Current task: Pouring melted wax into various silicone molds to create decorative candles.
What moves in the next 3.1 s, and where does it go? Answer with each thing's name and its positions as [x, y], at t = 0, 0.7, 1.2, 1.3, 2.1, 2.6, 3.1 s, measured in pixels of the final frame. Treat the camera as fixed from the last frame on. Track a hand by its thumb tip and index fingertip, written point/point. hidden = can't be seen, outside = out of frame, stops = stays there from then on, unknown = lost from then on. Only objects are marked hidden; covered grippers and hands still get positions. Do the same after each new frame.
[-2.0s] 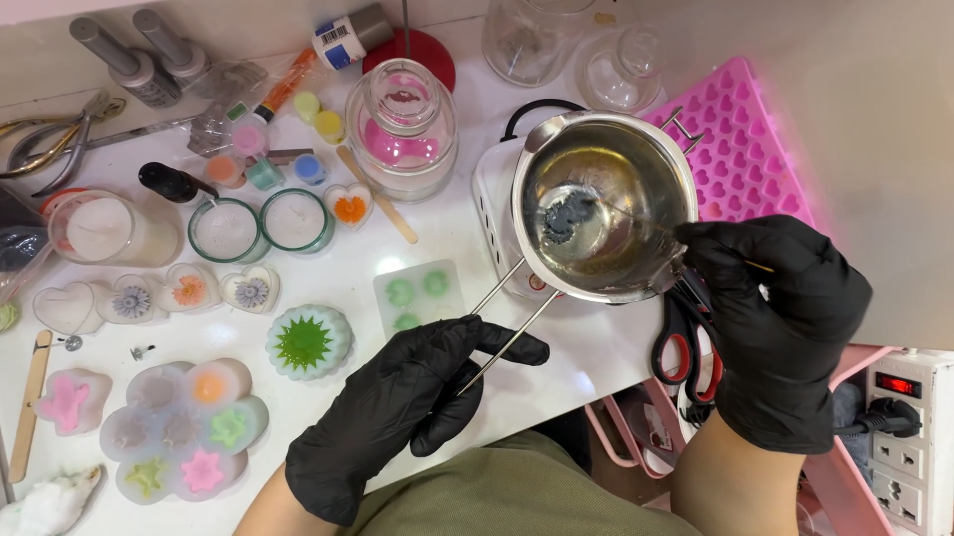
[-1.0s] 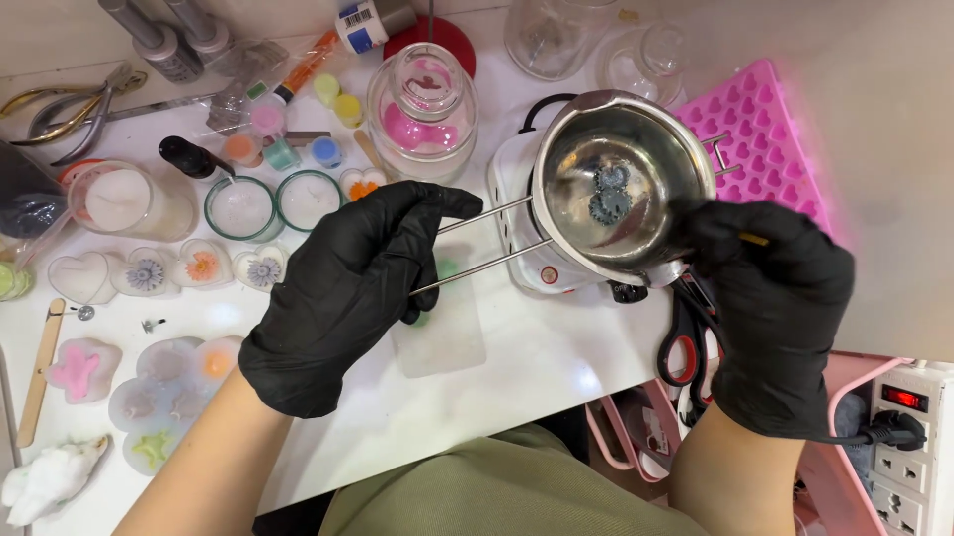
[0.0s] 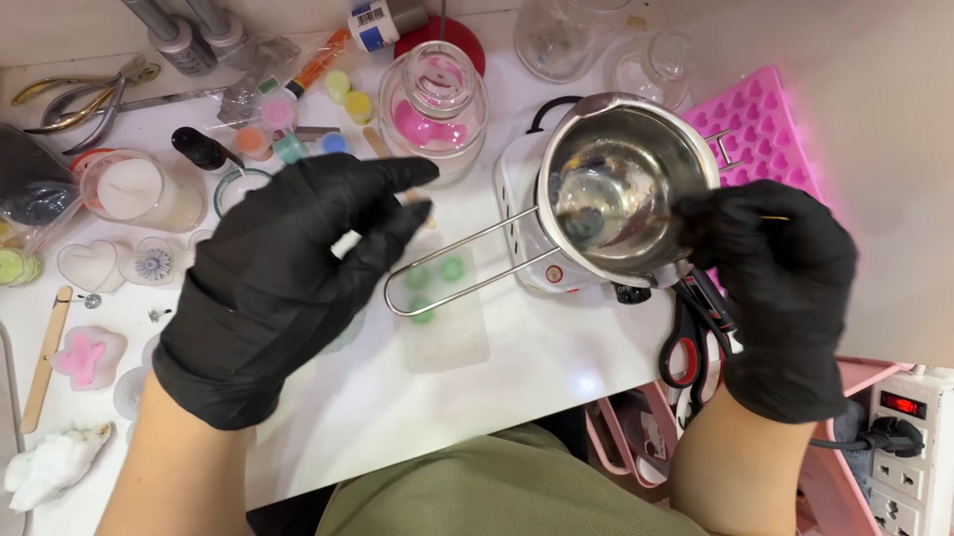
thin gold stirring spoon: [686, 211] [699, 181] [704, 223] [721, 197] [670, 233] [692, 226] [655, 213]
left hand: [416, 226]/[415, 176] [431, 301]/[422, 261] [439, 325]/[443, 286] [442, 330]/[447, 290] [431, 326]/[441, 287] [412, 301]/[425, 253] [410, 299]/[424, 253]
right hand: [739, 211]/[741, 197] [753, 197]/[745, 189] [765, 213]/[762, 209] [773, 204]/[766, 206] [723, 239]/[727, 240] [728, 225]/[735, 234] [690, 227]/[700, 217]

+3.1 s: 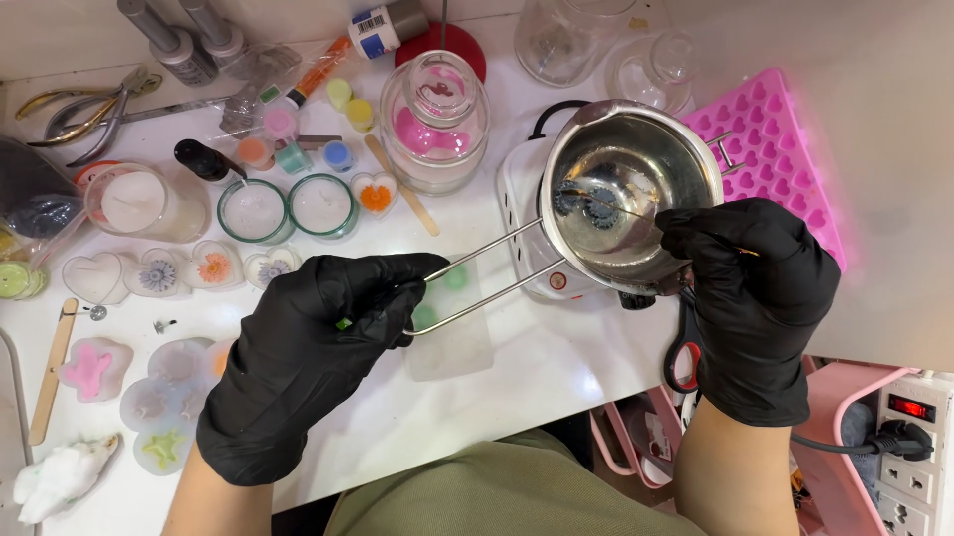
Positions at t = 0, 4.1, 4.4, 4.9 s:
thin gold stirring spoon: [656, 220] hidden [702, 209] [699, 168]
left hand: [411, 308]/[424, 262] [520, 407]/[557, 367] [527, 441]/[567, 416] [532, 445]/[570, 426]

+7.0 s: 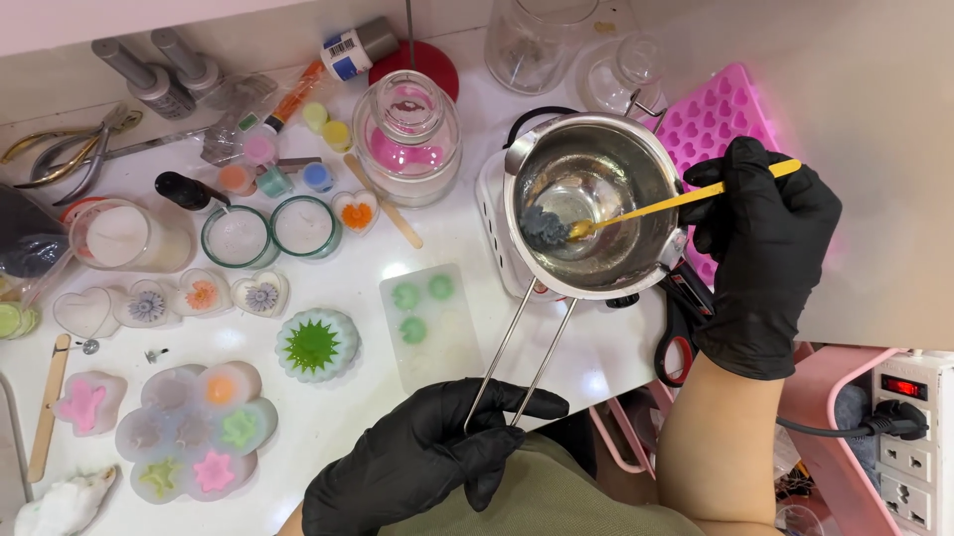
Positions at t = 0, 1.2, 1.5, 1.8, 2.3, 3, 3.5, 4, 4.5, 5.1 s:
thin gold stirring spoon: [686, 198] [678, 194] [685, 199] [665, 197] [665, 204] [703, 245] [652, 226] [679, 244] [673, 246] [689, 206]
left hand: [513, 441]/[555, 413] [510, 444]/[556, 414] [508, 447]/[555, 413] [510, 439]/[554, 376] [472, 333]/[468, 224] [465, 278]/[449, 199] [468, 276]/[453, 195] [471, 278]/[452, 193] stops
right hand: [744, 146]/[717, 168] [720, 167]/[710, 176] [731, 172]/[721, 181] [698, 188]/[701, 184] [689, 206]/[706, 195] [724, 224]/[726, 225] [670, 221]/[684, 214] [700, 214]/[702, 218] [703, 236]/[713, 231] [721, 211]/[730, 205]

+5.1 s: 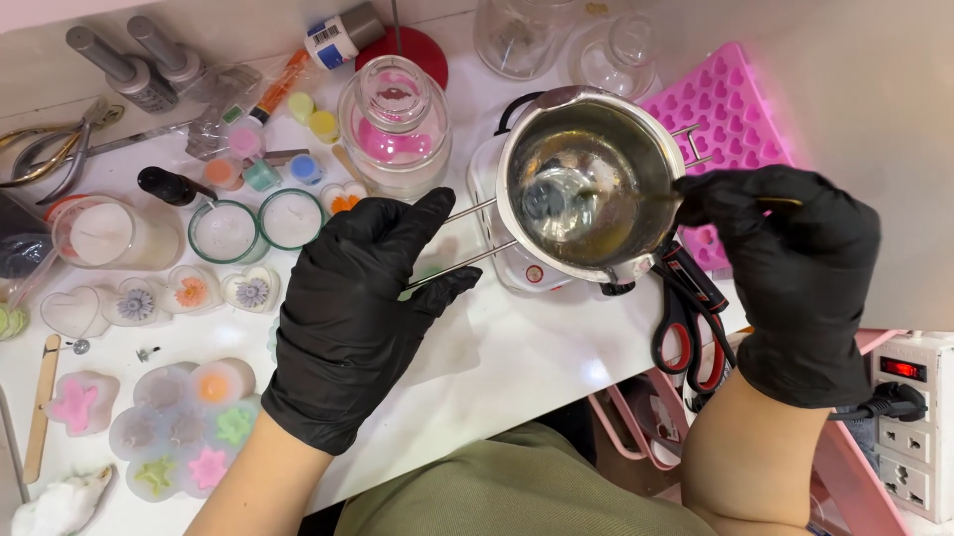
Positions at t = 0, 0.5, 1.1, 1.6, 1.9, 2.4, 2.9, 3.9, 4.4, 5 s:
thin gold stirring spoon: [686, 195] [662, 200] [687, 230] [652, 204] [693, 218] [680, 186] [679, 185] [665, 196] [658, 195] [643, 197]
right hand: [719, 199]/[728, 193] [682, 203]/[698, 192] [689, 225]/[701, 216] [681, 199]/[689, 193] [727, 192]/[737, 183] [723, 176]/[728, 173] [738, 166]/[717, 165] [719, 171]/[707, 178] [705, 175]/[695, 172] [670, 190]/[674, 186]

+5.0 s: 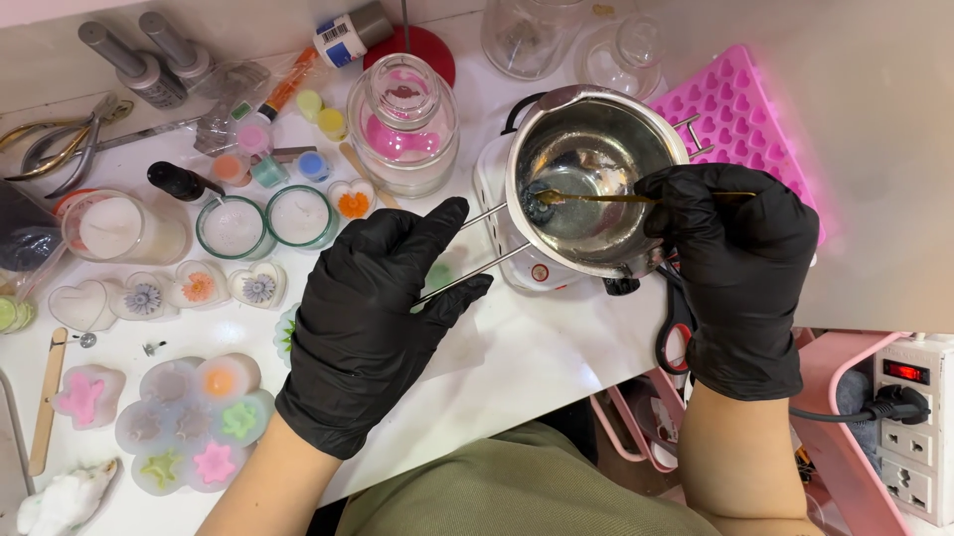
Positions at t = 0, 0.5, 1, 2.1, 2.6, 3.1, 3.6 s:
steel melting pot with wire handle: [598, 182] [597, 181] [599, 185] [596, 181] [593, 183] [594, 180] [626, 143]
thin gold stirring spoon: [645, 198] [670, 193] [686, 220] [677, 206] [680, 206] [679, 209] [653, 188]
left hand: [473, 284]/[458, 201] [473, 285]/[459, 199] [473, 289]/[458, 201] [492, 319]/[480, 234] [492, 317]/[478, 232] [488, 314]/[472, 225] [331, 345]/[321, 279]
right hand: [674, 190]/[677, 187] [699, 197]/[708, 186] [707, 204]/[712, 195] [699, 217]/[703, 212] [718, 211]/[721, 201] [708, 206]/[710, 197] [735, 263]/[721, 236]

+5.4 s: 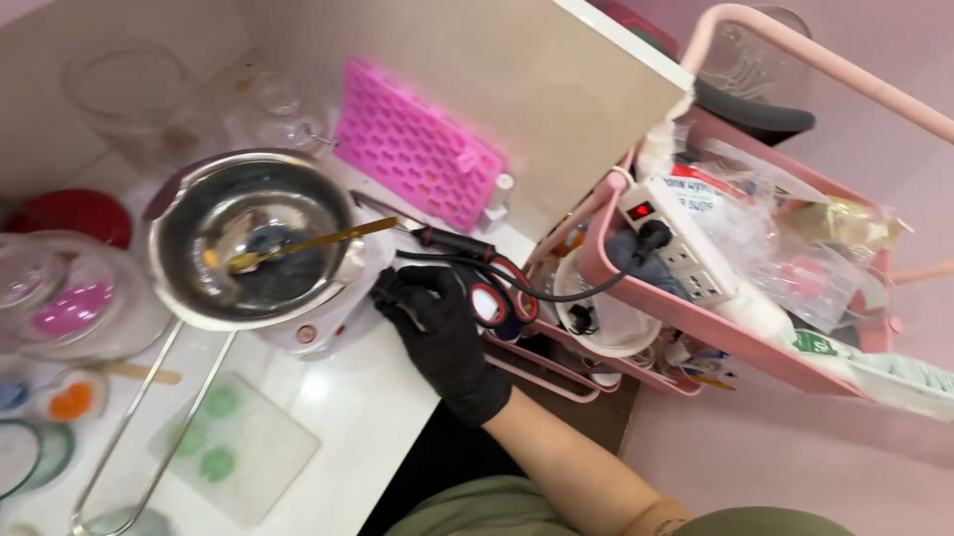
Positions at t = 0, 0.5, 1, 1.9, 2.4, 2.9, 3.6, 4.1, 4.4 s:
rectangular silicone mold with three green wax shapes: [234, 445] [234, 445] [234, 445] [234, 445] [234, 445] [234, 445] [234, 445] [199, 444] [216, 488]
black hot plate knob: [388, 289] [390, 278] hidden hidden hidden [343, 258] stops
right hand: [383, 306]/[385, 285] [377, 302]/[390, 266] [380, 299]/[378, 267] [300, 323]/[291, 257] [303, 315]/[306, 239] [319, 391]/[277, 400] [277, 426]/[211, 437] [279, 436]/[245, 422] [306, 485]/[268, 477]

